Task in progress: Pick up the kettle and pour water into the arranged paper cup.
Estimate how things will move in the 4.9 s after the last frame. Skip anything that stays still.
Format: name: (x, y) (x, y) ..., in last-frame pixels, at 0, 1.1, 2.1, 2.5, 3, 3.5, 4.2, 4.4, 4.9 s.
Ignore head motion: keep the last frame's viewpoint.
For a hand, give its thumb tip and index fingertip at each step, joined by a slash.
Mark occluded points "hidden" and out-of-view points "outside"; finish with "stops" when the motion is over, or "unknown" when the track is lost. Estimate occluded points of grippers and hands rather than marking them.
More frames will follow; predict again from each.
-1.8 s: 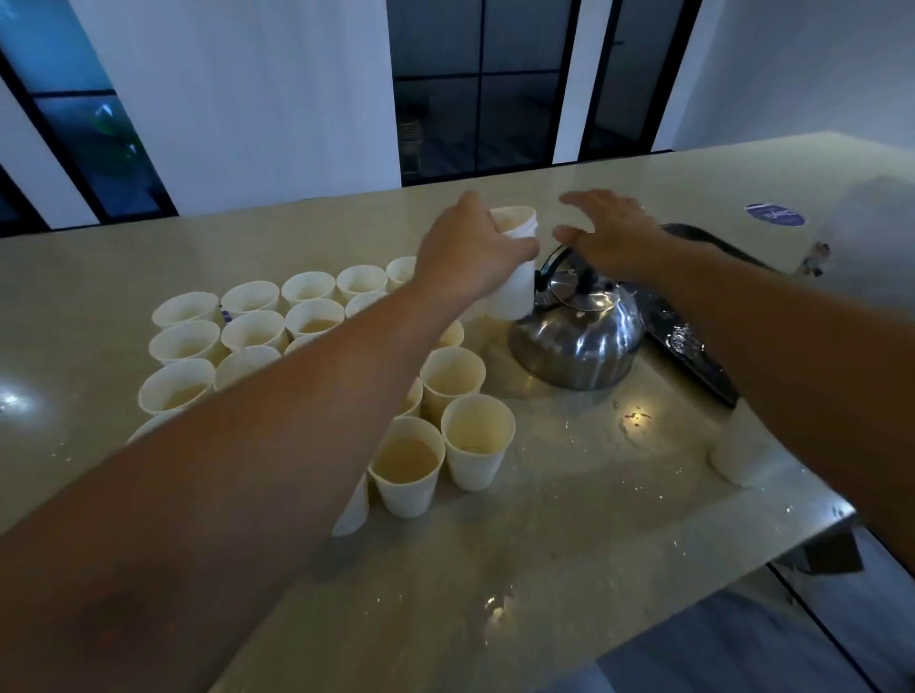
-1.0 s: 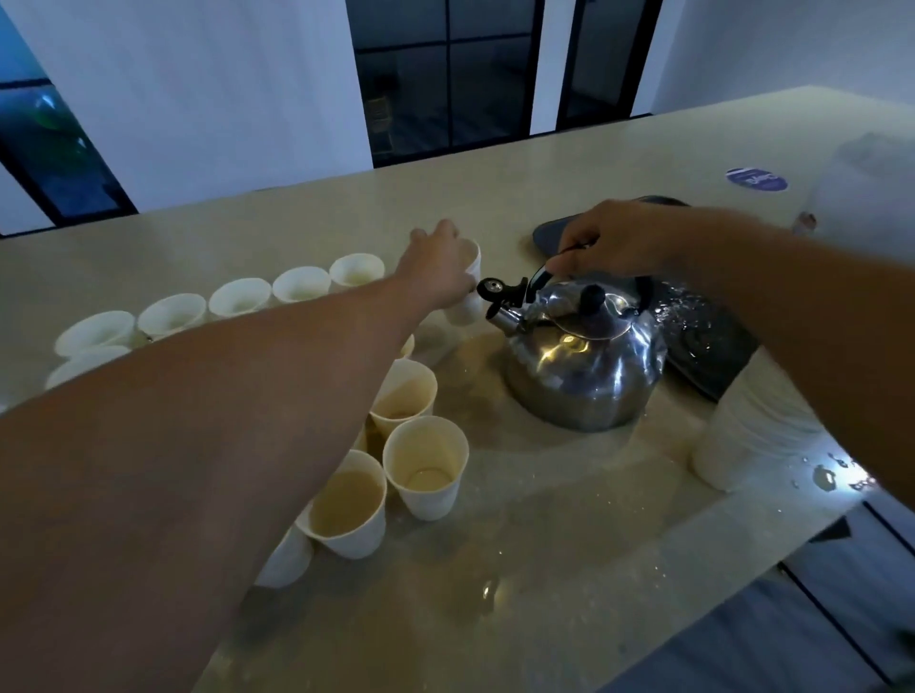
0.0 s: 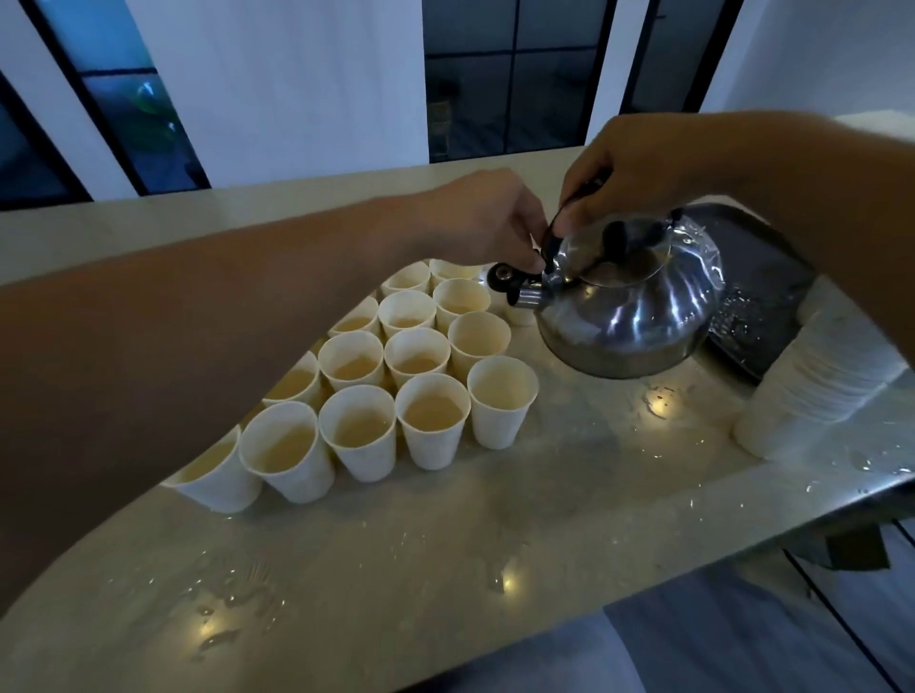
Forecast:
stainless steel kettle: (629, 306) (609, 294) (609, 299) (598, 320) (628, 354) (653, 349) (666, 347) (671, 347) (664, 344)
left hand: (547, 258)/(549, 247) (512, 278)/(512, 263) (507, 286)/(504, 269) (515, 269)/(514, 254) (529, 285)/(527, 274) (541, 310)/(536, 296) (545, 319)/(539, 305) (543, 321)/(538, 308) (537, 325)/(530, 313)
right hand: (552, 230)/(561, 226) (505, 252)/(516, 245) (496, 263)/(508, 252) (512, 250)/(525, 244) (524, 262)/(537, 257) (529, 286)/(541, 277) (529, 297)/(538, 282) (526, 297)/(535, 281) (522, 298)/(529, 283)

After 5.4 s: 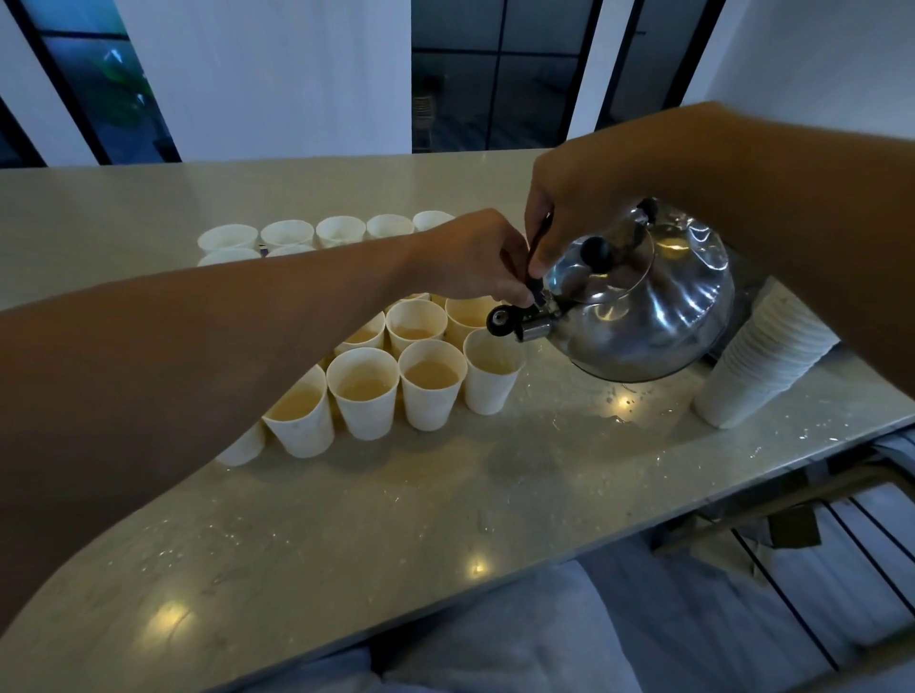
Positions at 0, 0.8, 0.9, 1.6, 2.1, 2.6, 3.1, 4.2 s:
short stack of white paper cups: hidden (542, 227) (542, 227) (542, 227) (542, 227) (524, 210) (509, 134) (507, 208)
white paper cup: hidden hidden hidden hidden hidden hidden (485, 179) (433, 163)
stainless steel kettle: (640, 309) (625, 337) (625, 337) (629, 351) (619, 354) stops
left hand: (536, 292)/(532, 280) (584, 305)/(596, 288) (586, 305)/(596, 289) (585, 333)/(597, 299) (528, 259)/(537, 249) (491, 240)/(501, 224) (507, 216)/(488, 136) (453, 170)/(417, 119)
right hand: (529, 272)/(534, 261) (625, 282)/(630, 275) (625, 284)/(634, 277) (609, 281)/(575, 272) (579, 232)/(531, 227) (527, 231)/(528, 237) (506, 147)/(492, 155) (522, 232)/(521, 244)

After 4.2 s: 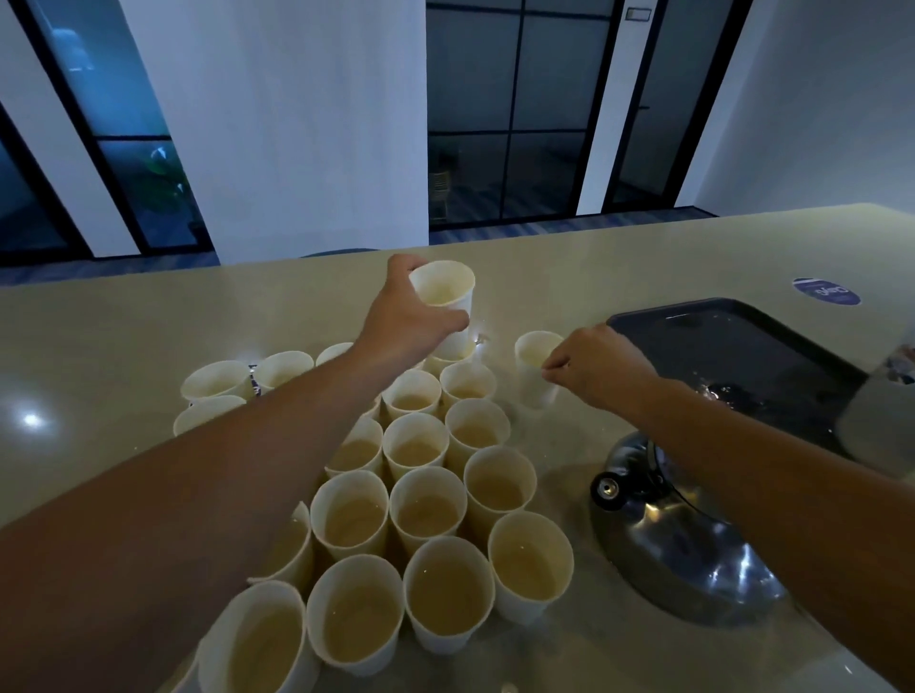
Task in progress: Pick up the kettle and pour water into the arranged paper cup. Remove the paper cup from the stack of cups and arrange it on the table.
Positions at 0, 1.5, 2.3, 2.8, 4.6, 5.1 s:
short stack of white paper cups: (538, 369) (519, 394) (511, 387) stops
white paper cup: (446, 306) (498, 345) stops
left hand: (469, 312)/(427, 256) (480, 333)/(504, 293) (662, 501)/(633, 480) (639, 472)/(622, 450) unknown
right hand: (552, 369)/(552, 381) (525, 388)/(519, 365) (691, 420)/(648, 404) (787, 328)/(753, 294) unknown

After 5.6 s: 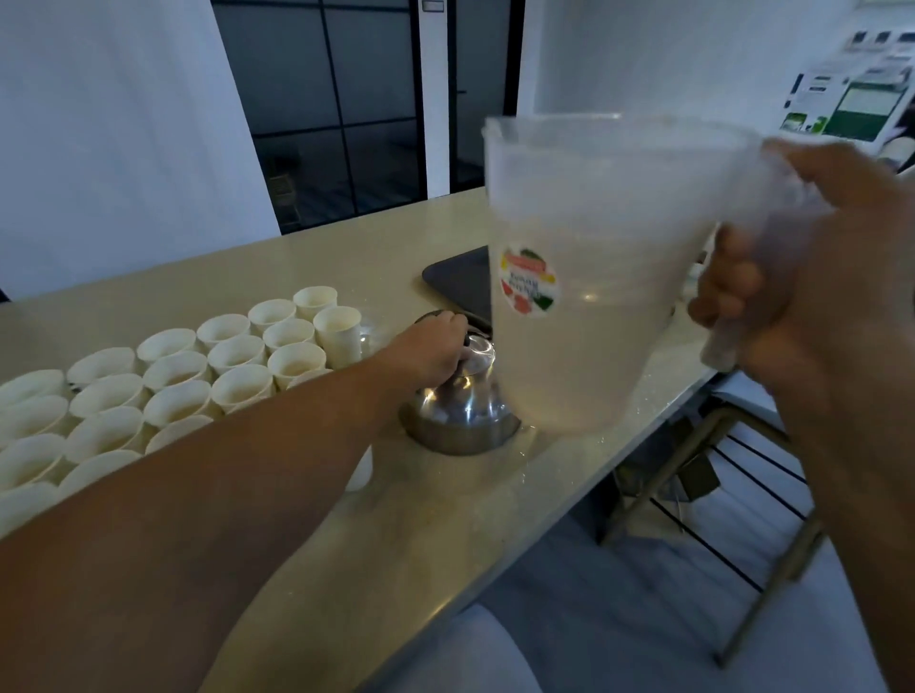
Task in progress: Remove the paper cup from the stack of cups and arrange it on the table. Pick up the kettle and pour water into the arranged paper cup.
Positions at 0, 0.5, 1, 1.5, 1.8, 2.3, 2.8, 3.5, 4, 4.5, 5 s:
steel kettle lid with black knob: hidden hidden hidden hidden hidden hidden (469, 349) (399, 305) (406, 307) stops
translucent plastic pitcher: hidden (580, 450) (575, 426) (572, 417) (569, 417) (566, 419) (570, 420) (524, 430) (525, 426) (522, 420) (524, 418)

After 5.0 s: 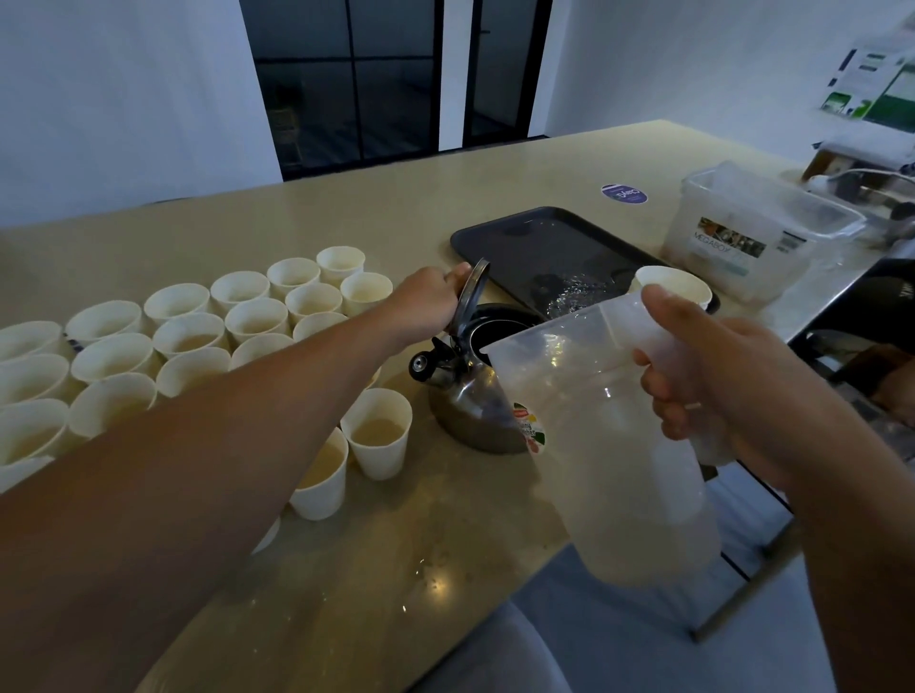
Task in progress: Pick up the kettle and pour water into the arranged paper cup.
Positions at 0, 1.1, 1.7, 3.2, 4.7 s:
translucent plastic pitcher: (608, 436) (609, 427) (609, 419) (617, 416) (620, 417)
right hand: (638, 293)/(626, 362) (627, 253)/(616, 338) (610, 237)/(612, 320) (601, 225)/(607, 318) (586, 224)/(599, 318)

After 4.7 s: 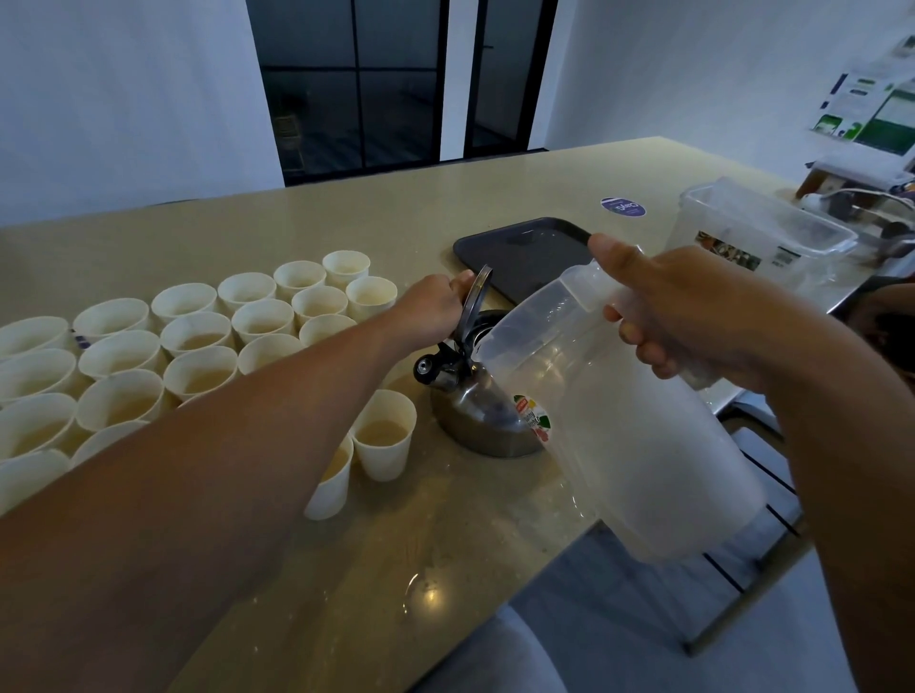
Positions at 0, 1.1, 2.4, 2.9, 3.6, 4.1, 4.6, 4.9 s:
stainless steel kettle: (480, 409) (480, 409) (480, 409) (480, 409) (480, 409) (480, 409) (505, 410) (505, 409)
steel kettle lid with black knob: (473, 300) (471, 291) (524, 347) (524, 350) (529, 351) (533, 349) (529, 365) (527, 359)
translucent plastic pitcher: (623, 417) (693, 412) (671, 207) (641, 257) stops
left hand: (468, 268)/(463, 311) (476, 247)/(461, 295) (539, 343)/(518, 328) (540, 344)/(528, 327) (546, 365)/(529, 339) (542, 367)/(524, 352) stops
right hand: (592, 232)/(602, 323) (829, 213)/(791, 305) (703, 176)/(719, 191) (667, 245)/(673, 256) (723, 436)/(736, 433) (560, 362)/(582, 357) (499, 288)/(495, 297) (503, 315)/(488, 319)

